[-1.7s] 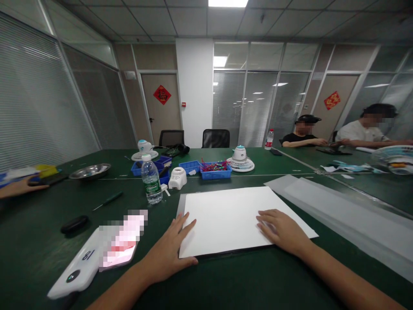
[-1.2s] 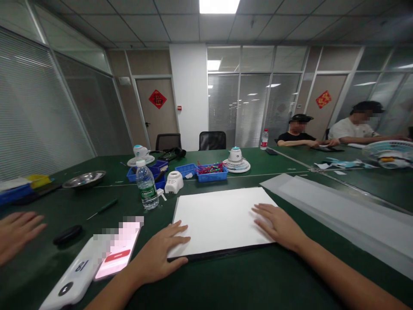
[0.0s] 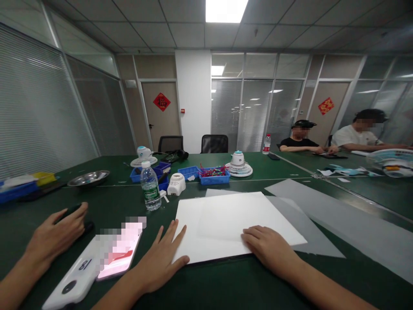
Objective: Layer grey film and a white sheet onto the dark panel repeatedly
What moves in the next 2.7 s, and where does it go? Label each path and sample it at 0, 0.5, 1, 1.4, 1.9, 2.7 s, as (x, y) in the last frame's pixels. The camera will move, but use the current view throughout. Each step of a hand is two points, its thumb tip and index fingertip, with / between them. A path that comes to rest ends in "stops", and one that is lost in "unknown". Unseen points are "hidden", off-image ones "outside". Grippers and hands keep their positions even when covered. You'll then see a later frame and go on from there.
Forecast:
translucent grey film: (261, 220) (246, 221) (233, 223) (233, 225) (230, 226) hidden
translucent grey film: (345, 220) (345, 220) (345, 220) (352, 224) (348, 229) (252, 225)
left hand: (188, 257)/(187, 226) (190, 260)/(188, 223) (191, 272)/(194, 234) (190, 271)/(193, 236) (190, 271)/(192, 237) (186, 273)/(189, 238)
right hand: (249, 244)/(241, 240) (258, 237)/(252, 223) (257, 248)/(246, 226) (303, 211)/(308, 205) (295, 212)/(299, 209) (257, 230)/(251, 220)

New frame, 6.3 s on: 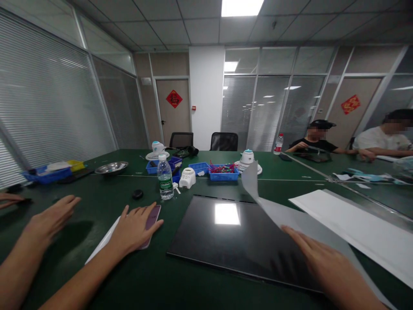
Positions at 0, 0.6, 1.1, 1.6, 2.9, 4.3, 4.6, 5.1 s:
dark glossy panel: (242, 237) (242, 237) (242, 230) (238, 212) stops
white sheet: (358, 226) (358, 226) (358, 226) (358, 226) (358, 226) (265, 211) (238, 207) (236, 209)
translucent grey film: (297, 228) (244, 232) (241, 224) (237, 209) hidden hidden hidden hidden
translucent grey film: hidden hidden hidden (354, 223) (239, 210) (202, 212) hidden hidden
left hand: (162, 219)/(156, 202) (191, 267)/(197, 227) (201, 257)/(200, 234) (206, 237)/(203, 223) (201, 237)/(198, 213) (203, 234)/(193, 210) (202, 236)/(192, 209) (201, 232)/(195, 211)
right hand: (308, 255)/(284, 230) (267, 283)/(251, 259) (296, 251)/(291, 231) (311, 213)/(315, 211) (216, 232)/(215, 226) (230, 222)/(229, 224) (212, 230)/(212, 232) (243, 210)/(241, 203)

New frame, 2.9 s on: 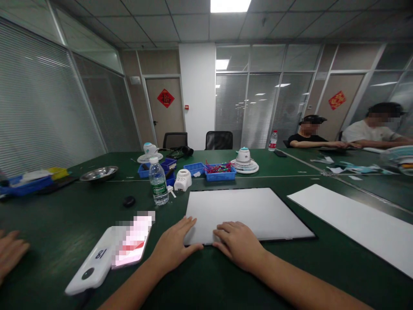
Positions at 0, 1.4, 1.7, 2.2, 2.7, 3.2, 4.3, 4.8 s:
dark glossy panel: (240, 215) (240, 215) (240, 215) (240, 215) (240, 215) (240, 215) (236, 216) (245, 209)
white sheet: (354, 219) (269, 214) (240, 212) (237, 213) (239, 213) (239, 213) (235, 213) (245, 206)
translucent grey film: hidden (355, 222) (355, 222) (355, 222) (374, 228) (266, 212) (232, 213) (254, 205)
translucent grey film: (240, 214) (200, 218) hidden hidden hidden hidden hidden hidden
left hand: (201, 247)/(196, 220) (203, 244)/(190, 216) (201, 246)/(189, 215) (200, 242)/(192, 217) (200, 242)/(195, 217) (200, 244)/(192, 216) (198, 245)/(195, 219) (199, 243)/(197, 217)
right hand: (217, 240)/(215, 233) (231, 227)/(230, 229) (212, 239)/(212, 240) (244, 213)/(242, 205) (308, 205)/(309, 209) (236, 228)/(233, 229) (280, 209)/(284, 205) (304, 201)/(301, 192)

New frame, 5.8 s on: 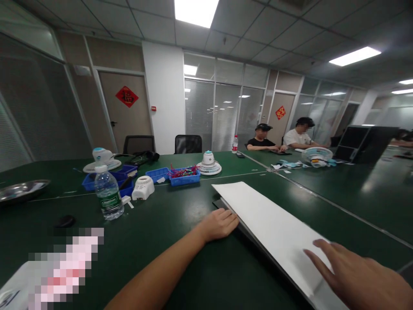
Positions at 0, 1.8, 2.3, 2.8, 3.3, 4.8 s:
dark glossy panel: (268, 241) (208, 238) (189, 225) (186, 223) stops
white sheet: (277, 230) (289, 193) (289, 193) (289, 193) (289, 193) (190, 221)
translucent grey film: hidden (297, 218) (268, 210) (189, 218) (190, 221) (186, 252)
translucent grey film: (277, 230) hidden hidden (259, 218) stops
left hand: (234, 224)/(237, 221) (146, 276)/(172, 253) (162, 266)/(170, 238) (147, 249)/(148, 221) (151, 267)/(158, 239) (152, 258)/(149, 221)
right hand: (311, 256)/(309, 242) (297, 221)/(294, 216) (268, 226)/(254, 218) (237, 233)/(223, 231) (272, 198)/(285, 195) (216, 239)/(210, 236)

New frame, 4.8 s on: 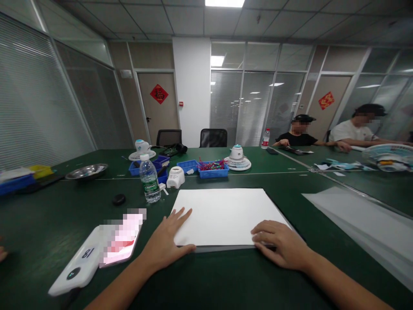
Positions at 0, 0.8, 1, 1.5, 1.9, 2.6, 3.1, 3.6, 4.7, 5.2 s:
dark glossy panel: (229, 220) (229, 220) (229, 220) (229, 220) (229, 220) (229, 220) (229, 220) (229, 220) (226, 214) (273, 235)
white sheet: (227, 216) (227, 218) (227, 218) (228, 217) (228, 217) (228, 217) (228, 217) (228, 217) (226, 208) (277, 229)
translucent grey film: (365, 226) (376, 219) (373, 224) (244, 221) (238, 221) (232, 222) (221, 222) hidden hidden hidden
translucent grey film: (358, 232) (358, 232) (358, 232) (358, 232) (358, 232) (376, 234) (299, 219) (229, 215) (219, 206) (294, 224)
left hand: (193, 247)/(189, 210) (198, 254)/(195, 224) (198, 254)/(195, 223) (195, 252)/(181, 207) (190, 250)/(189, 222) (188, 245)/(189, 218) (191, 243)/(186, 214) (191, 245)/(186, 213) (191, 246)/(200, 224) (223, 272)/(233, 261)
right hand: (261, 243)/(252, 237) (321, 207)/(319, 207) (316, 207)/(312, 202) (224, 241)/(217, 237) (215, 253)/(207, 239) (319, 218)/(318, 216) (268, 223)/(258, 217) (217, 242)/(211, 236) (239, 250)/(227, 247) (300, 303)/(276, 284)

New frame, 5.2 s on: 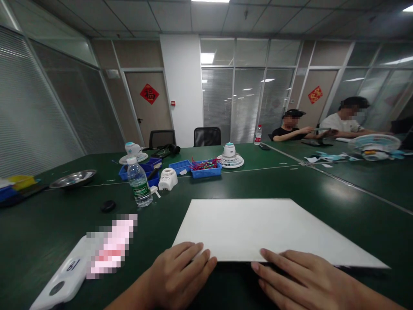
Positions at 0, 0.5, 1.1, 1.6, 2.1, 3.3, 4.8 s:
dark glossy panel: (255, 234) (347, 247) (359, 254) (301, 244) (215, 211) (210, 206) (214, 215)
white sheet: (255, 229) (367, 241) (403, 238) (357, 206) (327, 199) stops
translucent grey film: hidden hidden hidden hidden hidden (210, 205) (207, 216)
translucent grey film: (255, 229) (391, 243) outside (358, 206) (326, 199) (326, 199) (241, 215)
left hand: (205, 276)/(217, 263) (285, 267)/(284, 252) (301, 225)/(298, 221) (234, 240)/(246, 235) (185, 247)/(200, 232) (173, 226)/(170, 215) unknown
right hand: (280, 300)/(258, 282) (404, 307)/(360, 280) (366, 264)/(338, 245) (330, 217)/(322, 208) unknown

